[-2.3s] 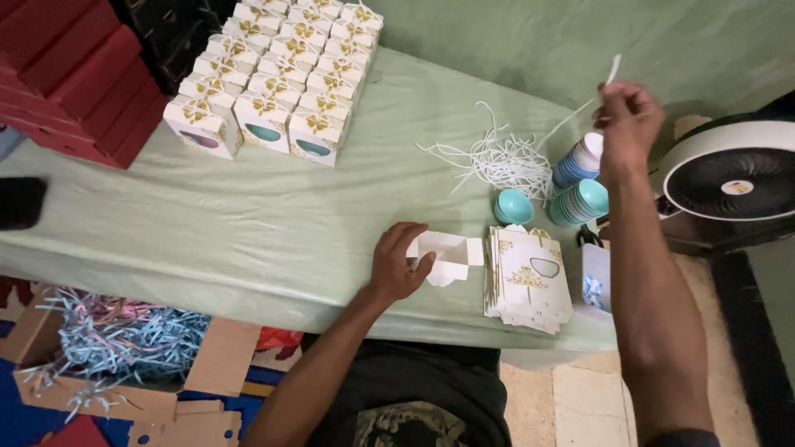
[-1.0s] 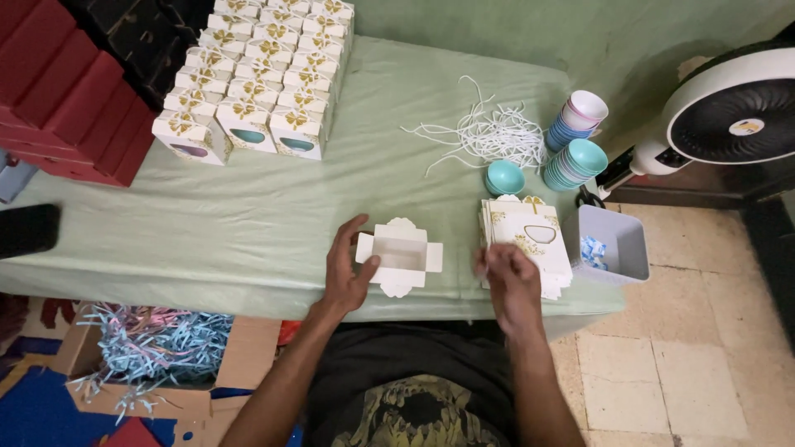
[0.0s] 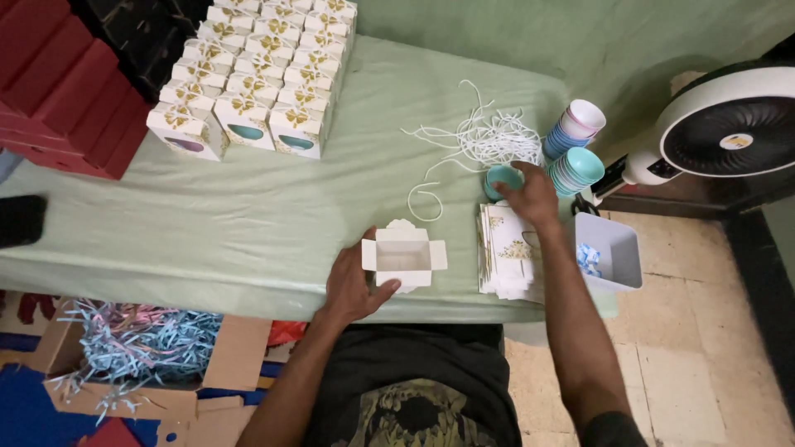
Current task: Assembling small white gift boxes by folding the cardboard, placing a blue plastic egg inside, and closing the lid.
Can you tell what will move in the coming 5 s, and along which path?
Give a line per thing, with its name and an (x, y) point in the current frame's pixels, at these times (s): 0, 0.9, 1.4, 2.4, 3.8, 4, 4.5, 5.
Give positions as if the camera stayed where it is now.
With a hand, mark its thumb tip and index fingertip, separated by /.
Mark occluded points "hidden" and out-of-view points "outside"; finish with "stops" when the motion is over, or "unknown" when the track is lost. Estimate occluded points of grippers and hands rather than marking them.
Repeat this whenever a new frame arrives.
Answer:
small teal plastic bowl: (503, 181) (500, 180) (499, 176) (510, 234) (401, 257) (414, 250) stops
right hand: (499, 185)/(511, 163) (492, 188)/(510, 168) (488, 189)/(508, 158) (503, 224)/(491, 216) (412, 281)/(414, 265) (488, 273)/(493, 254) (588, 257)/(594, 245) (578, 253)/(584, 249)

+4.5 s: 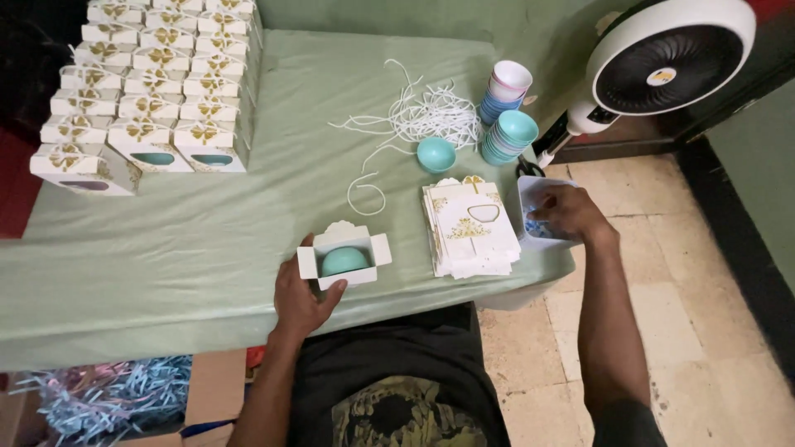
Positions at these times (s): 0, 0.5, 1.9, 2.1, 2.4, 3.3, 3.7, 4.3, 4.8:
white cardboard gift box: (344, 258) (341, 258) (358, 247) (357, 249) (355, 248) (357, 245) (355, 246) (346, 253) (327, 257)
white string: (363, 194) (363, 194) (363, 194) (363, 194) (363, 194) (363, 194) (363, 194) (359, 192) (386, 213)
small blue and white packet: hidden hidden (376, 240) (371, 249) (358, 251) hidden hidden hidden hidden
left hand: (344, 283)/(308, 237) (344, 281)/(307, 236) (362, 270)/(332, 220) (363, 271)/(331, 222) (362, 269)/(331, 221) (363, 269)/(330, 220) (364, 271)/(331, 222) (348, 275)/(315, 228) (324, 282)/(299, 232)
right hand: (531, 216)/(535, 202) (523, 213)/(529, 207) (383, 246)/(379, 222) (381, 252)/(374, 237) (368, 250)/(364, 246) (368, 255)/(362, 255) (364, 258)/(353, 258) (369, 181)/(369, 173) (394, 212)/(394, 205)

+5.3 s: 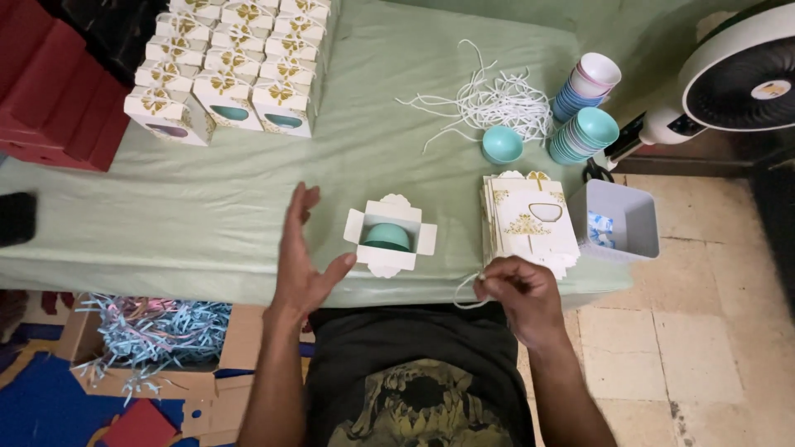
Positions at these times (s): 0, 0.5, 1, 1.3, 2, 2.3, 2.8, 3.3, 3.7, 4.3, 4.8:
white string: (465, 296) (463, 377) (452, 361) (458, 354) (446, 363) (435, 361) (423, 357) (447, 347) (451, 358) (450, 360) (442, 351)
left hand: (359, 254)/(300, 185) (487, 342)/(446, 344) (467, 319)/(441, 336) (460, 327)/(440, 338) (445, 324)/(424, 335) (439, 314)/(416, 332) (427, 318)/(405, 329) (433, 334)/(431, 297) (453, 321)/(432, 337) (447, 317)/(430, 326) (451, 314)/(432, 325)
right hand: (485, 282)/(483, 274) (475, 340)/(465, 338) (457, 332)/(456, 326) (455, 335)/(453, 335) (443, 337)/(440, 333) (437, 338)/(434, 333) (427, 332)/(422, 329) (450, 326)/(448, 325) (450, 334)/(447, 327) (445, 332)/(443, 324) (443, 331)/(441, 323)

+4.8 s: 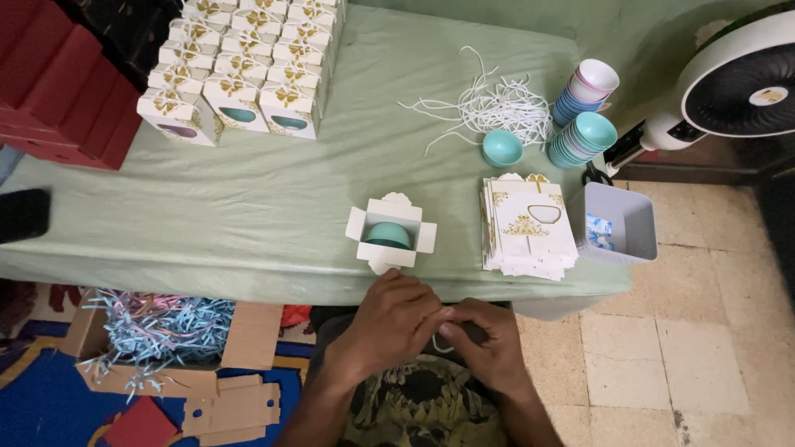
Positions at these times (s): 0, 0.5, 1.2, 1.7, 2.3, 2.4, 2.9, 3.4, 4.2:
white string: (440, 346) (441, 350) (465, 314) (452, 319) (439, 268) (437, 268) (439, 273) (430, 268) (439, 257)
left hand: (449, 309)/(430, 321) (446, 302)/(428, 314) (443, 258)/(421, 223) (410, 246)/(407, 253) (411, 247)/(407, 256) (411, 247)/(407, 256) (415, 249)/(409, 256) (405, 260)/(417, 258) (415, 237)/(423, 237)
right hand: (442, 326)/(439, 319) (442, 322)/(436, 314) (475, 295)/(473, 290) (438, 280)/(434, 276) (423, 257)/(420, 254) (422, 256)/(419, 255) (419, 253)/(414, 252) (424, 256)/(420, 251) (426, 250)/(434, 236)

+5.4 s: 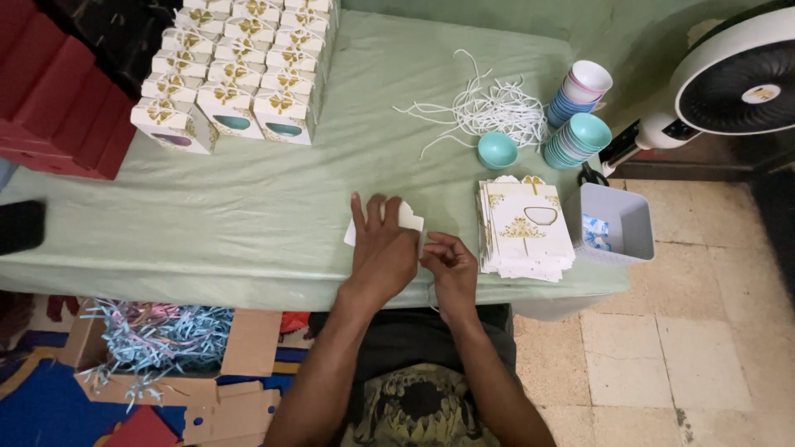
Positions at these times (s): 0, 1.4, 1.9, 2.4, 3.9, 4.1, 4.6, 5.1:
white cardboard gift box: (388, 230) (403, 234) (406, 235) (406, 236) (393, 235) stops
white string: (432, 288) (423, 276) (424, 278) (423, 276) (385, 218) (388, 220) hidden hidden
left hand: (414, 245)/(410, 251) (391, 229)/(392, 229) (388, 226)/(392, 229) (387, 226)/(391, 231) (378, 218)/(377, 202) (378, 221)/(377, 218) (369, 221)/(376, 233) (359, 227)/(373, 232)
right hand: (421, 251)/(429, 234) (443, 241)/(454, 221) unknown

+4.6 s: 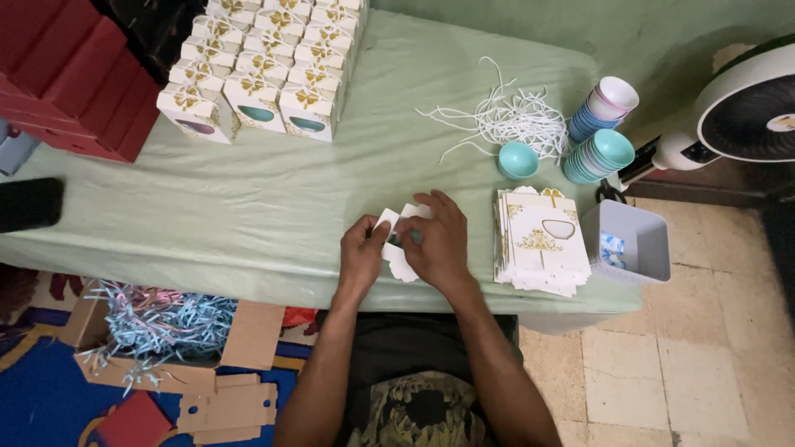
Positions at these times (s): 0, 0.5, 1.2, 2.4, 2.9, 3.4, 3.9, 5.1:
white cardboard gift box: (404, 241) (405, 244) (409, 246) (408, 247) (410, 244) (408, 245) (403, 250) (420, 241)
left hand: (384, 222)/(390, 234) (373, 227)/(387, 233) (387, 237)/(394, 235) (383, 239)/(396, 236) (393, 232)/(393, 230) (392, 229)/(391, 236) (382, 225)/(390, 243) (390, 243)/(400, 238)

